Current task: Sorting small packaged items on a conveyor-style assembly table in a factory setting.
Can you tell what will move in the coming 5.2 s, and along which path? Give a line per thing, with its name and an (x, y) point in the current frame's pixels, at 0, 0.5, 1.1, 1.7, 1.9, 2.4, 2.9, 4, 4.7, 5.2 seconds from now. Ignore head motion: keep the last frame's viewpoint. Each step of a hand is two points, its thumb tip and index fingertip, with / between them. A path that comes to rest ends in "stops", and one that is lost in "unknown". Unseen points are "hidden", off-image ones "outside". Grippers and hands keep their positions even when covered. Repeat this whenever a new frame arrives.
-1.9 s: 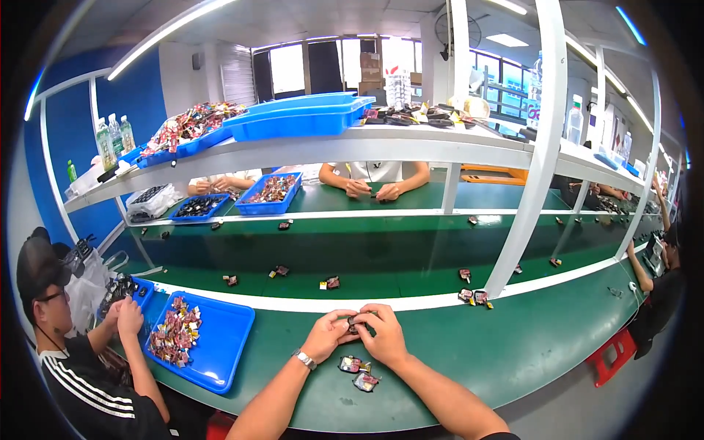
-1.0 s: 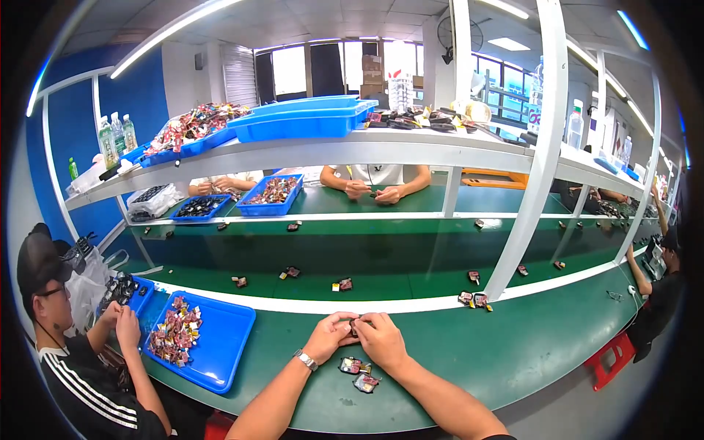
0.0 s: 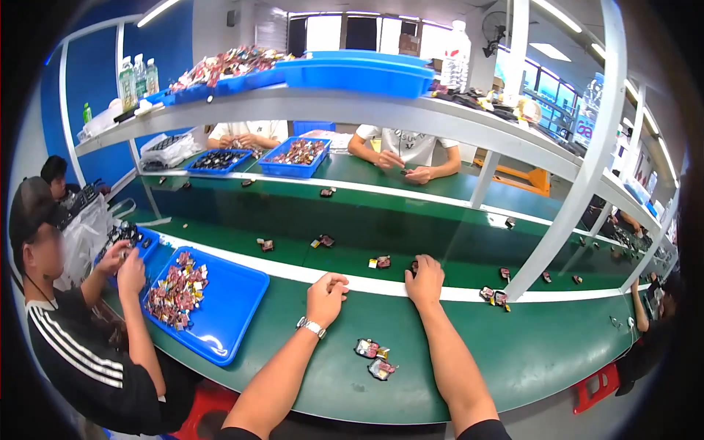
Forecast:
black casing with red circuit board: (415, 267) (437, 270) stops
black casing with red circuit board: (381, 262) (381, 266) (386, 315) (386, 314) (387, 314) (388, 312) (383, 310) (389, 305) (384, 305) (378, 306)
left hand: (340, 283)/(345, 282) (347, 283)/(351, 283) (364, 296)/(375, 294) (364, 310)/(372, 294) (364, 313)/(373, 297) (360, 301)/(370, 296) stops
right hand: (410, 271)/(416, 260) (389, 270)/(402, 253) (382, 311)/(381, 288) (372, 313)/(372, 308) (371, 312)/(372, 308) (369, 313)/(370, 309) (366, 311)/(364, 306) (371, 308)/(369, 301) stops

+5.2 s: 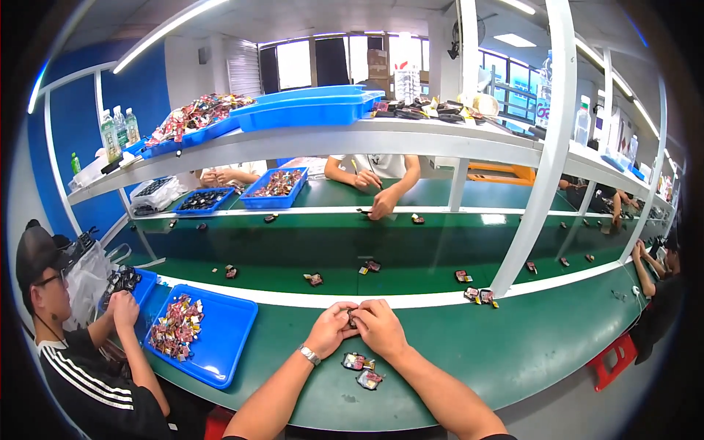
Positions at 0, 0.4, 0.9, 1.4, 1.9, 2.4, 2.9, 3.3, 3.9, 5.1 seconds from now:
black casing with red circuit board: (353, 319) (355, 320) (359, 314) (397, 295) (427, 279) stops
black casing with red circuit board: (372, 266) (372, 266) (372, 266) (386, 266) (376, 312) (365, 339) (352, 324) (360, 324) (368, 327) (359, 326)
left hand: (347, 314)/(354, 306) (350, 316)/(357, 308) (347, 313)/(351, 300) (341, 311)/(344, 303) (329, 303)/(338, 305) (336, 314)/(347, 316) (348, 321)/(354, 312) (338, 324)/(342, 313) (342, 323)/(347, 312) (353, 326)/(362, 315)
right hand: (357, 320)/(356, 314) (357, 320)/(357, 314) (357, 317)/(358, 305) (385, 278)/(395, 260) (369, 317)/(372, 295) (356, 334)/(347, 312) (361, 331)/(361, 324) (351, 332)/(351, 327) (354, 333)/(355, 330) (362, 331)/(360, 325)

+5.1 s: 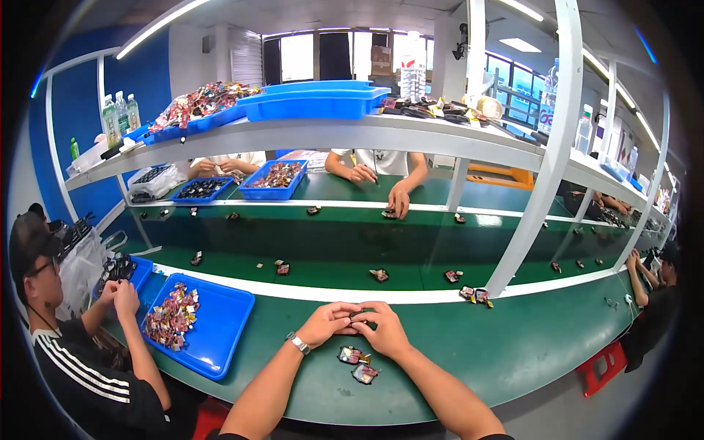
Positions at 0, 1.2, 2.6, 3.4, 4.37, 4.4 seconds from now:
black casing with red circuit board: (356, 320) (368, 317) (357, 318) (386, 280) stops
black casing with red circuit board: (380, 275) (380, 275) (380, 275) (380, 275) (350, 319) (352, 318)
left hand: (349, 319)/(358, 309) (345, 315)/(353, 304) (350, 316)/(359, 306) (342, 314)/(346, 300) (348, 310)/(360, 309) (349, 311)/(361, 308)
right hand: (357, 325)/(356, 319) (354, 320)/(352, 312) (360, 318)/(359, 313) (383, 280)/(387, 272) (364, 326)/(356, 303) (364, 326)/(356, 303)

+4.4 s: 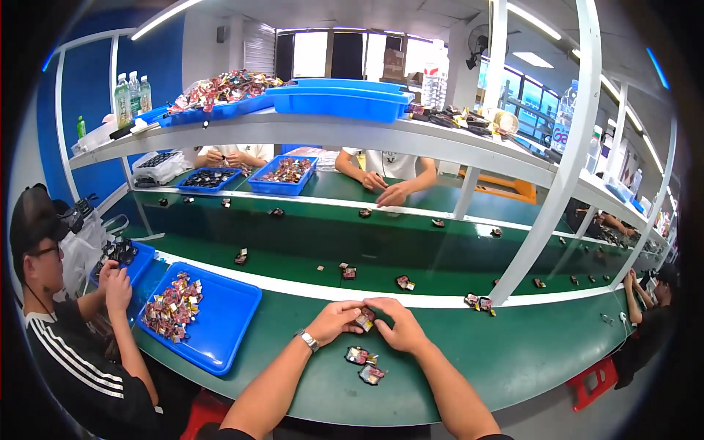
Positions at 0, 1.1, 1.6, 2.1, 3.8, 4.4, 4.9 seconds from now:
black casing with red circuit board: (364, 318) (377, 314) (377, 315) (379, 320) (385, 315) (384, 313) (379, 315)
right hand: (373, 326)/(367, 303) (372, 323)/(372, 317) (370, 323)/(368, 318) (368, 326)/(366, 321) (360, 321)/(358, 312) (366, 318)/(366, 313) (364, 320)/(364, 312)

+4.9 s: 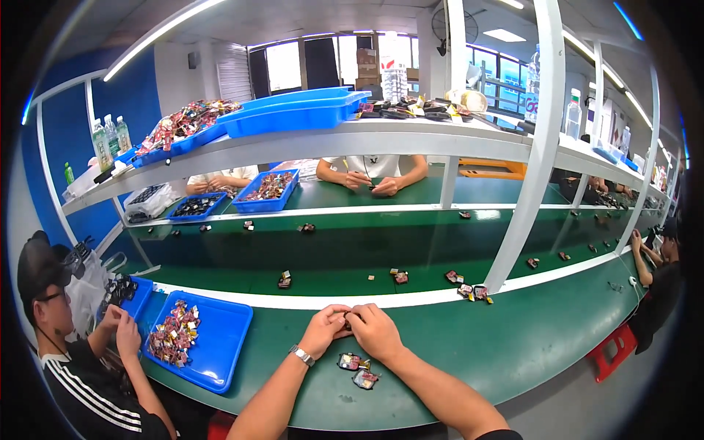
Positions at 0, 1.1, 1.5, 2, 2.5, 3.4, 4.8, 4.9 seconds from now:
black casing with red circuit board: (348, 322) (350, 321) (352, 321) (364, 290) (421, 281) stops
black casing with red circuit board: (400, 277) (400, 277) (400, 277) (400, 277) (425, 276) (318, 349) (350, 333) (352, 334)
left hand: (343, 317)/(350, 311) (343, 318)/(348, 310) (343, 317)/(348, 310) (340, 313)/(339, 299) (346, 318)/(351, 308) (350, 323)/(361, 316) (352, 333)/(357, 318) (352, 334)/(357, 318)
right hand: (354, 326)/(351, 318) (355, 324)/(352, 319) (354, 325)/(352, 320) (363, 297)/(366, 283) (425, 283)/(447, 266) (367, 335)/(357, 308) (361, 332)/(361, 329) (360, 332)/(360, 329)

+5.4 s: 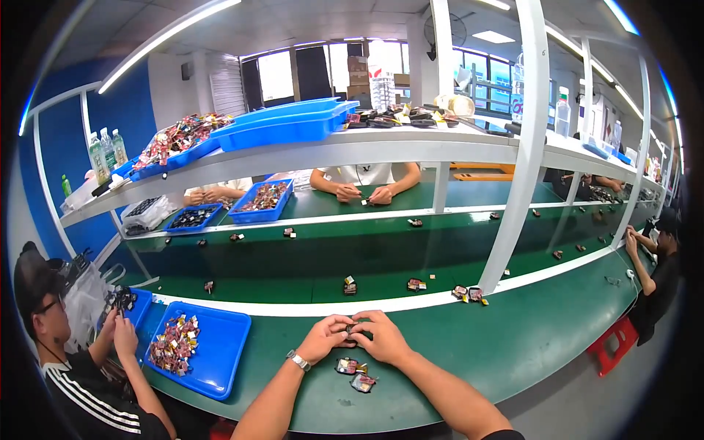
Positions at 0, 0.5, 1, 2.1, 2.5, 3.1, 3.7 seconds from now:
black casing with red circuit board: (350, 331) (347, 331) (347, 329) (349, 328) (351, 328) (350, 334) (338, 314)
left hand: (345, 335)/(352, 323) (344, 332)/(349, 322) (341, 330)/(343, 321) (344, 328)/(348, 318) (346, 328)/(350, 320) (346, 326)/(347, 320) (328, 309)/(328, 304)
right hand: (355, 337)/(354, 333) (352, 336)/(350, 331) (350, 336)/(346, 328) (352, 331)/(351, 325) (353, 330)/(353, 325) (353, 329)/(352, 321) (389, 304)/(389, 299)

